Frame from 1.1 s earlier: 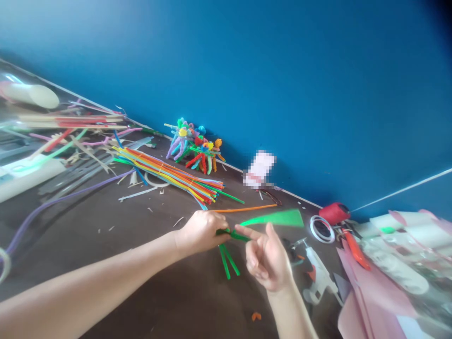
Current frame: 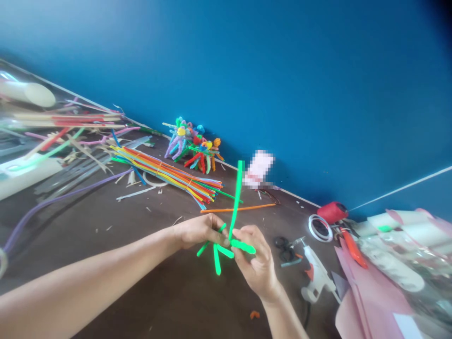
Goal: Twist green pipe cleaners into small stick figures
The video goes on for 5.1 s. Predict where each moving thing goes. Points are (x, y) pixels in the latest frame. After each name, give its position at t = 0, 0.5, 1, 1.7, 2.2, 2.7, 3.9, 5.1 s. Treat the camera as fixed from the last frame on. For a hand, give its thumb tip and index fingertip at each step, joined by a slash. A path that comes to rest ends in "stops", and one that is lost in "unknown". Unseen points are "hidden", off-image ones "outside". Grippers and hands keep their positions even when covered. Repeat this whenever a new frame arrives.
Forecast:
green pipe cleaner figure: (227, 243) (227, 242) (229, 237) (232, 233) (231, 230) (232, 229) (232, 238) (231, 248)
left hand: (230, 246)/(229, 246) (230, 245)/(229, 244) (229, 236)/(231, 233) (233, 233)/(232, 232) (233, 228)/(231, 228) (232, 227)/(229, 228) (235, 237)/(232, 237) (230, 249)/(231, 247)
right hand: (238, 248)/(233, 233) (236, 245)/(230, 238) (242, 243)/(236, 235) (241, 235)/(239, 249) (232, 239)/(232, 247) (230, 242)/(229, 244) (238, 237)/(240, 247) (237, 241)/(238, 245)

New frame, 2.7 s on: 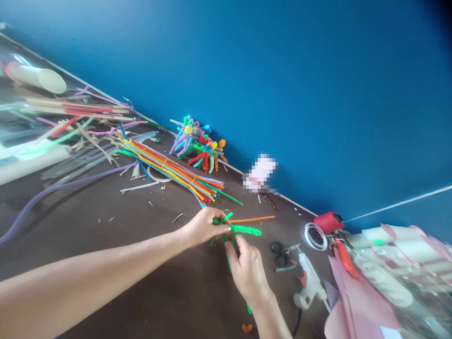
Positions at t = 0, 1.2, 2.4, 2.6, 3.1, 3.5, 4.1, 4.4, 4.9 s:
green pipe cleaner figure: (232, 230) (232, 239) (230, 249) (232, 237) (230, 235) (229, 239) (229, 246) (230, 244) (233, 242)
left hand: (232, 228)/(229, 229) (235, 238)/(232, 238) (230, 250)/(230, 248) (234, 236)/(231, 236) (234, 233)/(231, 236) (232, 238)/(229, 241) (231, 247)/(224, 249) (231, 248)/(227, 245) (232, 245)/(230, 246)
right hand: (230, 243)/(228, 245) (238, 238)/(239, 249) (237, 242)/(237, 247) (235, 239)/(235, 251) (238, 237)/(229, 250) (229, 248)/(229, 235) (229, 247)/(232, 246) (233, 242)/(238, 248) (236, 239)/(240, 249)

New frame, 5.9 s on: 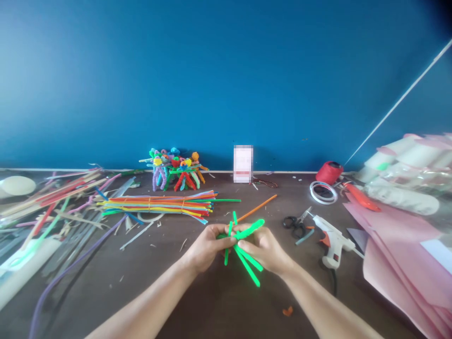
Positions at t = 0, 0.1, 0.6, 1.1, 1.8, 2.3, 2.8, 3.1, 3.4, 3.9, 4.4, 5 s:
green pipe cleaner figure: (236, 238) (235, 236) (232, 230) (230, 228) (234, 240) (235, 240) (232, 237) (231, 240) (237, 254) (233, 238) stops
left hand: (238, 239)/(234, 240) (237, 237)/(233, 238) (232, 230)/(231, 231) (230, 227)/(228, 228) (233, 243)/(235, 244) (236, 241)/(235, 240) (229, 236)/(231, 235) (230, 240)/(236, 239) (236, 255)/(241, 252) (233, 237)/(233, 235) stops
right hand: (238, 240)/(232, 234) (238, 239)/(231, 233) (239, 238)/(236, 238) (241, 238)/(234, 237) (243, 237)/(240, 240) (238, 241)/(243, 251) (239, 246)/(240, 254) (242, 239)/(242, 244) (240, 244)/(242, 250) (237, 241)/(239, 253) (239, 244)/(238, 253) (251, 249)/(241, 247)

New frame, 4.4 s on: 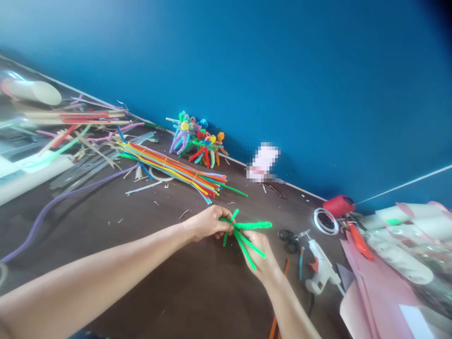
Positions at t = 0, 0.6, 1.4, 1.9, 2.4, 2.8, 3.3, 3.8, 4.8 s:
green pipe cleaner figure: (236, 228) (235, 226) (233, 235) (237, 227) (234, 225) (231, 231) (237, 244) (237, 225) (234, 237)
left hand: (235, 229)/(233, 228) (234, 226)/(233, 225) (230, 236)/(236, 238) (238, 228)/(235, 229) (229, 225)/(232, 227) (227, 232)/(231, 235) (237, 245)/(239, 244) (235, 225)/(236, 225) (231, 236)/(235, 236)
right hand: (238, 235)/(233, 243) (247, 245)/(238, 239) (244, 235)/(241, 237) (242, 228)/(239, 235) (241, 238)/(236, 240) (242, 234)/(239, 238) (242, 236)/(244, 239) (239, 230)/(234, 231) (242, 234)/(239, 237)

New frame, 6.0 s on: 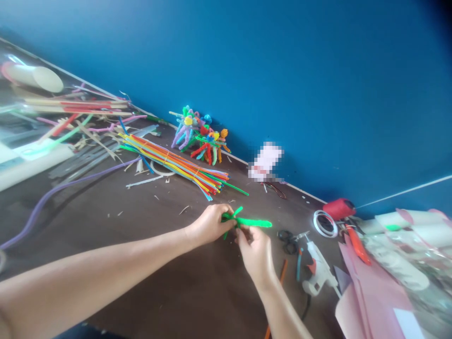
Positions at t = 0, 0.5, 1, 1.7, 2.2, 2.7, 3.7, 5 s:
green pipe cleaner figure: (237, 221) (237, 222) (235, 227) (240, 240) (238, 235) (239, 231) (240, 230) (234, 217)
left hand: (235, 222)/(233, 221) (232, 223)/(232, 226) (230, 227)/(233, 228) (238, 240)/(238, 238) (237, 236)/(234, 237) (239, 234)/(235, 235) (242, 226)/(233, 230) (235, 215)/(229, 212)
right hand: (239, 228)/(235, 230) (240, 233)/(236, 231) (244, 231)/(241, 234) (241, 232)/(245, 235) (247, 232)/(244, 230) (241, 232)/(241, 232) (241, 231)/(241, 234) (266, 217)/(261, 208)

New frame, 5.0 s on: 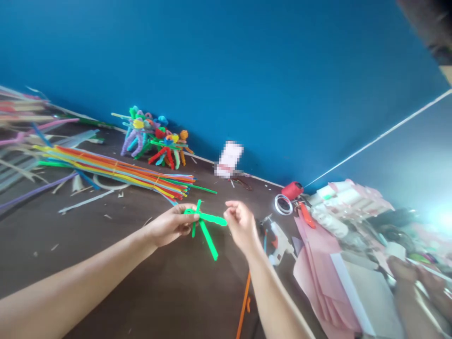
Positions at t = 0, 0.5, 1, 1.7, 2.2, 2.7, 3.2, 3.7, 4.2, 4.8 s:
green pipe cleaner figure: (201, 218) (205, 217) (205, 221) (205, 239) (205, 238) (204, 230) (205, 225) (204, 230) (207, 230) (207, 227)
white hot glue gun: (280, 242) (280, 242) (281, 241) (245, 230) (267, 227) (275, 236) stops
long orange pipe cleaner: (245, 300) (241, 282) (245, 213) stops
left hand: (201, 216)/(196, 214) (204, 216)/(197, 213) (207, 220)/(202, 221) (203, 239)/(202, 238) (205, 238)/(202, 237) (205, 229)/(201, 225) (207, 228)/(200, 225) (204, 234)/(202, 228) (204, 234)/(202, 229) (205, 228)/(204, 226)
right hand: (231, 211)/(226, 204) (243, 272)/(243, 284) (278, 244)/(284, 261) (252, 247)/(253, 245) (267, 241)/(268, 242) (223, 236)/(215, 225) (211, 232)/(205, 227) (211, 235)/(207, 232) (211, 232)/(207, 233) (210, 227)/(207, 229)

